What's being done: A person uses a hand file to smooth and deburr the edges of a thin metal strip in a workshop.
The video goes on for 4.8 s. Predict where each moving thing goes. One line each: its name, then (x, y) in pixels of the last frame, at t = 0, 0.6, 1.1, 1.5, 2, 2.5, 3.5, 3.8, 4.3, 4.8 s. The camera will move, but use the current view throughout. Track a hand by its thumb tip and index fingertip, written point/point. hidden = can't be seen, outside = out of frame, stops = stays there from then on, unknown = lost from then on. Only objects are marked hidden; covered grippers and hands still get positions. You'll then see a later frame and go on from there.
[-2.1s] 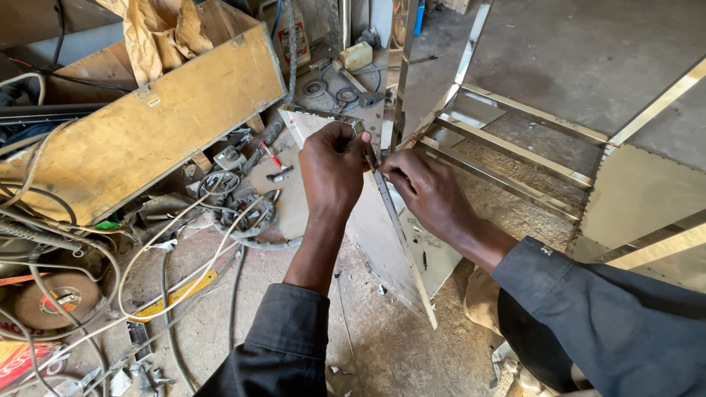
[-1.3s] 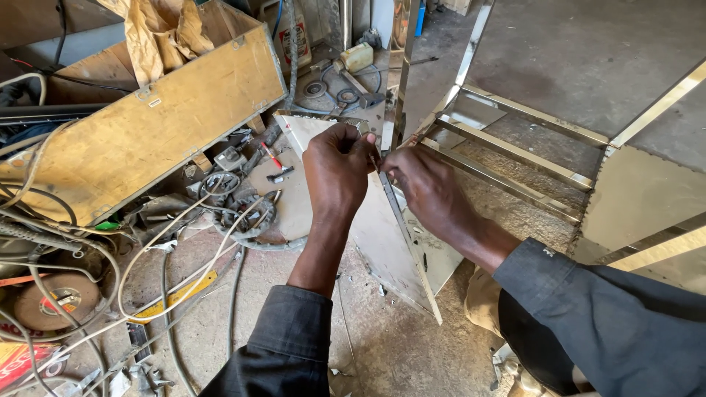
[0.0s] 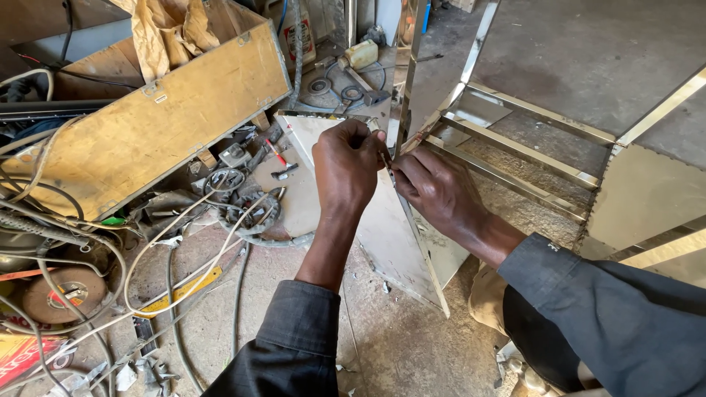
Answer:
left hand: (381, 134)/(382, 143) (383, 133)/(382, 140) (388, 134)/(387, 143) (377, 134)/(377, 144) (379, 135)/(380, 143) (379, 134)/(379, 142) (364, 132)/(364, 140) (365, 133)/(365, 140) (362, 135)/(361, 144) (374, 134)/(374, 143)
right hand: (394, 168)/(395, 172) (398, 176)/(397, 168) (413, 176)/(409, 172) (403, 174)/(399, 167) (398, 171)/(398, 170) (400, 184)/(405, 182) (399, 185)/(390, 175) (391, 184)/(380, 182) (404, 179)/(394, 173) (394, 185)/(393, 181)

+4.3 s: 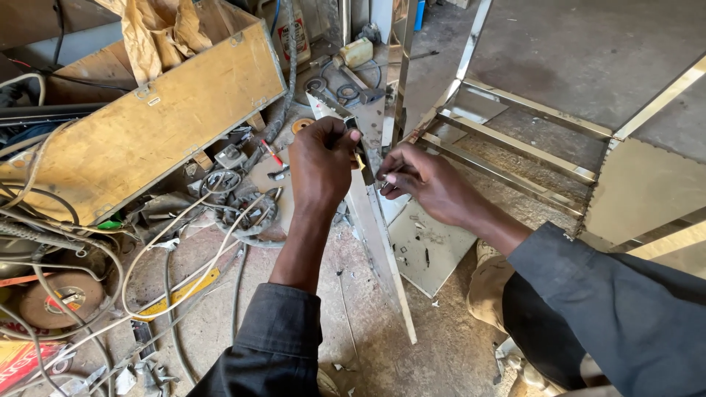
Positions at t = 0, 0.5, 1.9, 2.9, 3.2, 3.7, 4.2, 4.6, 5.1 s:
left hand: (354, 133)/(353, 142) (365, 132)/(365, 141) (352, 125)/(353, 137) (351, 127)/(352, 137) (342, 124)/(340, 135) (346, 126)/(347, 136) (355, 128)/(357, 138) (345, 126)/(348, 136) (354, 125)/(356, 137)
right hand: (397, 177)/(387, 171) (386, 183)/(386, 179) (371, 183)/(369, 174) (374, 177)/(372, 177) (384, 197)/(383, 199) (369, 183)/(368, 180) (387, 184)/(391, 180) (375, 184)/(378, 184) (384, 187)/(388, 188)

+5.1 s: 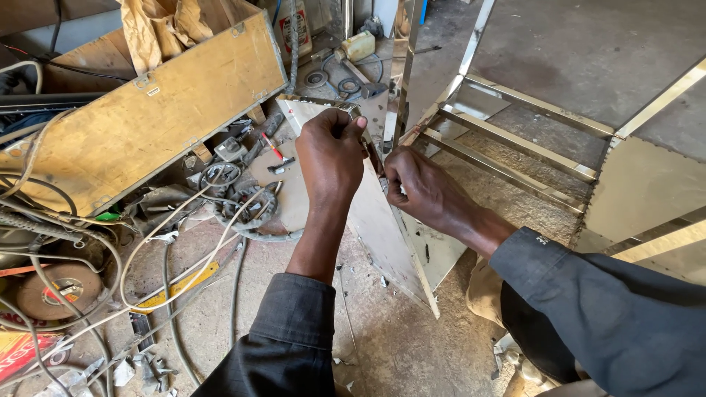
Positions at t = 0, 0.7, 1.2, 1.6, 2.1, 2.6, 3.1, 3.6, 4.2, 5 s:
white sheet-metal panel with shiny edge strip: (373, 212) (363, 206) (367, 208) (366, 205) (359, 208) (358, 208) (360, 208) stops
left hand: (360, 118)/(361, 130) (342, 109)/(344, 124) (347, 109)/(347, 121) (337, 110)/(338, 122) (324, 112)/(323, 124) (345, 121)/(333, 127) (349, 119)/(335, 127) (347, 122)/(333, 126) (346, 120)/(334, 127) (360, 121)/(344, 127)
right hand: (389, 182)/(392, 182) (365, 174)/(367, 154) (373, 171)/(367, 174) (379, 170)/(374, 170) (366, 181)/(367, 169) (369, 180)/(372, 162) (371, 178)/(377, 158) (369, 178)/(372, 164) (376, 178)/(375, 170) (383, 174)/(385, 167)

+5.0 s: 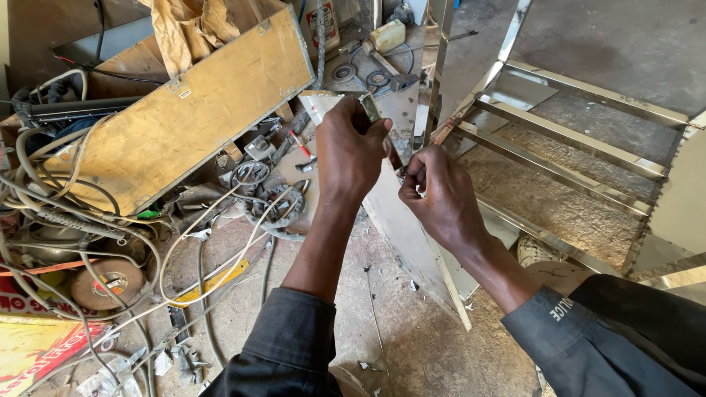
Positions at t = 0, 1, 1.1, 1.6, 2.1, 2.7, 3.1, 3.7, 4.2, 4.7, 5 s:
left hand: (387, 120)/(369, 127) (376, 117)/(363, 125) (376, 117)/(362, 124) (385, 119)/(372, 123) (387, 118)/(372, 123) (398, 122)/(383, 123) (391, 117)/(378, 122) (374, 117)/(361, 124) (377, 118)/(366, 128) (390, 154)/(356, 172) (353, 198)/(334, 197)
right hand: (413, 178)/(414, 171) (421, 179)/(424, 169) (411, 182)/(409, 167) (412, 178)/(409, 177) (410, 179)/(409, 171) (412, 190)/(413, 186) (415, 183)/(415, 169) (434, 181)/(428, 176) (411, 182)/(413, 161) (419, 149)/(430, 147) (478, 86)/(479, 74)

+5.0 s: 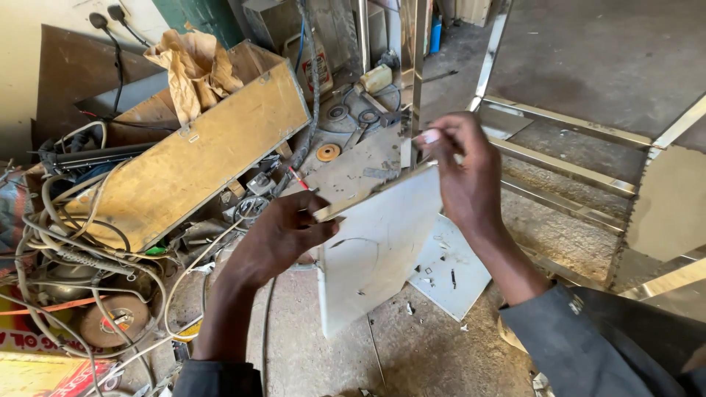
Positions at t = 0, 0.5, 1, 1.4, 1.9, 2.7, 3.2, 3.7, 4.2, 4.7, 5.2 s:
white sheet-metal panel with shiny edge strip: (373, 245) (336, 248) (350, 251) (357, 253) (358, 256) (348, 259) (347, 261) (347, 261) (351, 262) stops
left hand: (338, 229)/(323, 229) (298, 250)/(289, 215) (361, 213)/(342, 203) (295, 183)/(298, 233) (308, 174)/(315, 227) (306, 170)/(314, 226) (309, 171)/(320, 227) (310, 172)/(319, 228) (316, 172)/(326, 229) (325, 172)/(332, 229) (317, 167)/(325, 224)
right hand: (431, 135)/(431, 126) (405, 196)/(391, 190) (383, 219)/(384, 208) (379, 199)/(378, 184) (373, 210)/(361, 208) (363, 214)/(360, 213) (360, 213)/(357, 211) (362, 214)/(357, 213) (366, 211)/(363, 209) (369, 217)/(376, 214) (371, 206)/(365, 204)

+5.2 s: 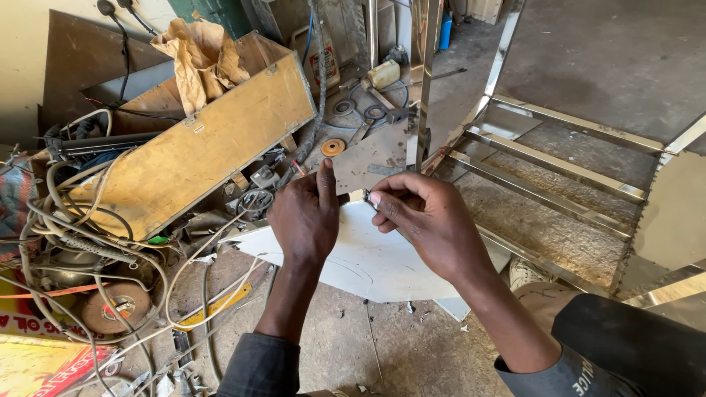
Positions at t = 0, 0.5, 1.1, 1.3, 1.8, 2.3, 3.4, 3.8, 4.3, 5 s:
left hand: (325, 156)/(331, 214) (338, 160)/(341, 215) (328, 154)/(330, 211) (329, 154)/(332, 213) (324, 156)/(333, 211) (329, 158)/(337, 212) (329, 158)/(333, 212) (326, 158)/(332, 212) (336, 160)/(339, 215) (339, 163)/(341, 217)
right hand: (378, 197)/(372, 196) (383, 207)/(388, 213) (375, 204)/(373, 201) (374, 203)/(373, 201) (374, 202)/(369, 204) (375, 202)/(374, 206) (379, 202)/(374, 200) (372, 202)/(372, 198) (382, 212)/(384, 215) (376, 206)/(381, 218)

